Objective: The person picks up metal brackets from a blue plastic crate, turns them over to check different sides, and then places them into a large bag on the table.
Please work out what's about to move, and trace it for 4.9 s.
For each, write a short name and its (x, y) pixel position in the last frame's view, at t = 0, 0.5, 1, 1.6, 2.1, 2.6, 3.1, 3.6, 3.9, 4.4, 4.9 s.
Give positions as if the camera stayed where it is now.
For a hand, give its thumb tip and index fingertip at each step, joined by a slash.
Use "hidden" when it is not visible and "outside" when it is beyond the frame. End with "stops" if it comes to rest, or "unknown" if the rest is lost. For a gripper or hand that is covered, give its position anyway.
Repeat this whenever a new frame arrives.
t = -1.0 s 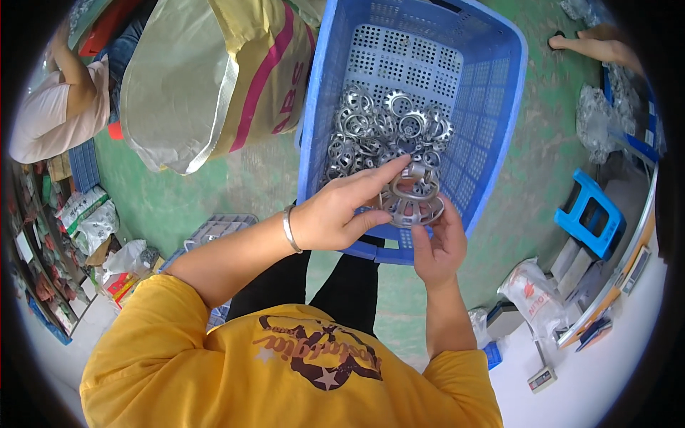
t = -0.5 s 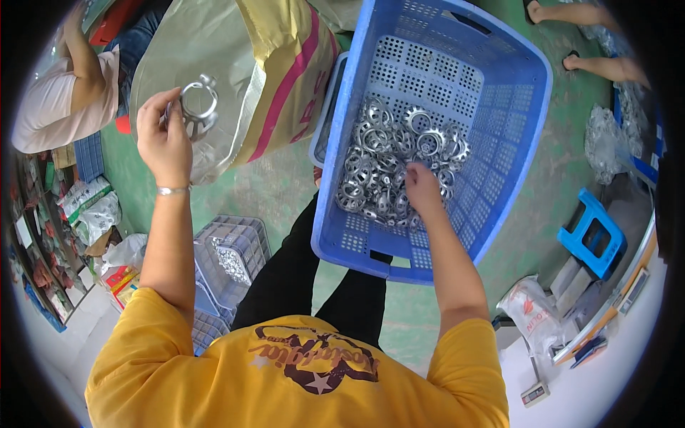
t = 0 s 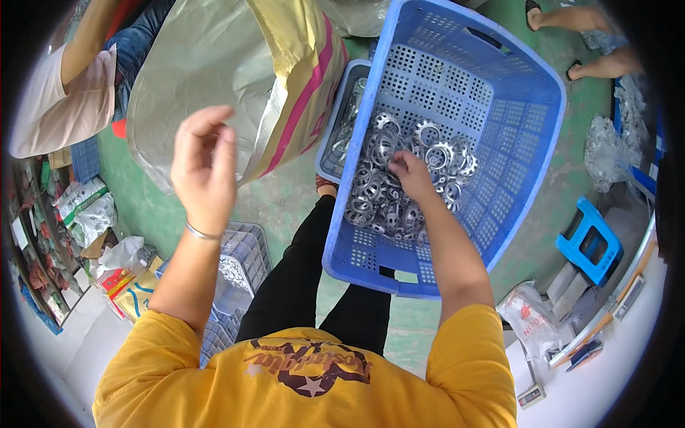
silver metal ring bracket: (394, 167) (407, 245) (426, 266) (187, 102) (227, 110) hidden hidden hidden hidden hidden hidden
silver metal ring bracket: hidden hidden hidden hidden (432, 179) (448, 225) (434, 269) (415, 254) (204, 146) hidden hidden
silver metal ring bracket: hidden hidden hidden hidden hidden hidden hidden hidden hidden (389, 151) (422, 256)
left hand: (233, 132)/(231, 109) (401, 225)/(404, 227) (400, 267)/(434, 227) (195, 116)/(171, 100) (228, 122)/(224, 110) (381, 193)/(384, 204) (416, 259)/(436, 231) (400, 277)/(421, 233) (208, 143)/(187, 117) (245, 123)/(244, 106) (406, 228)/(410, 257)
right hand: (395, 167)/(394, 161) (415, 270)/(422, 250) (460, 255)/(444, 235) (416, 174)/(423, 161) (436, 179)/(438, 169) (468, 249)/(461, 205) (440, 272)/(462, 225) (433, 276)/(440, 246) (416, 189)/(418, 177) (392, 150)/(398, 143) (436, 242)/(443, 233)

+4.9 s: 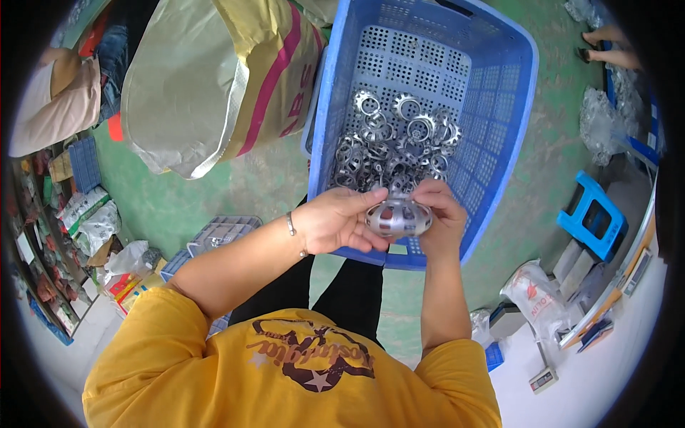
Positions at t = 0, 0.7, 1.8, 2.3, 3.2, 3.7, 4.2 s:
silver metal ring bracket: (398, 216) (359, 213) hidden hidden hidden hidden hidden
silver metal ring bracket: hidden hidden (378, 169) (425, 183) hidden hidden hidden
silver metal ring bracket: hidden hidden hidden hidden hidden (431, 121) (420, 139)
left hand: (376, 186)/(387, 219) (358, 205)/(369, 191) (348, 141)/(353, 153) (406, 194)/(419, 143) (146, 95)/(115, 80) (259, 112)/(258, 87) (415, 128)/(422, 116)
right hand: (414, 203)/(417, 191) (393, 207)/(392, 184) (397, 185)/(396, 168) (455, 172)/(432, 158) (459, 145)/(449, 137) (432, 114)/(431, 97) (427, 147)/(423, 133)

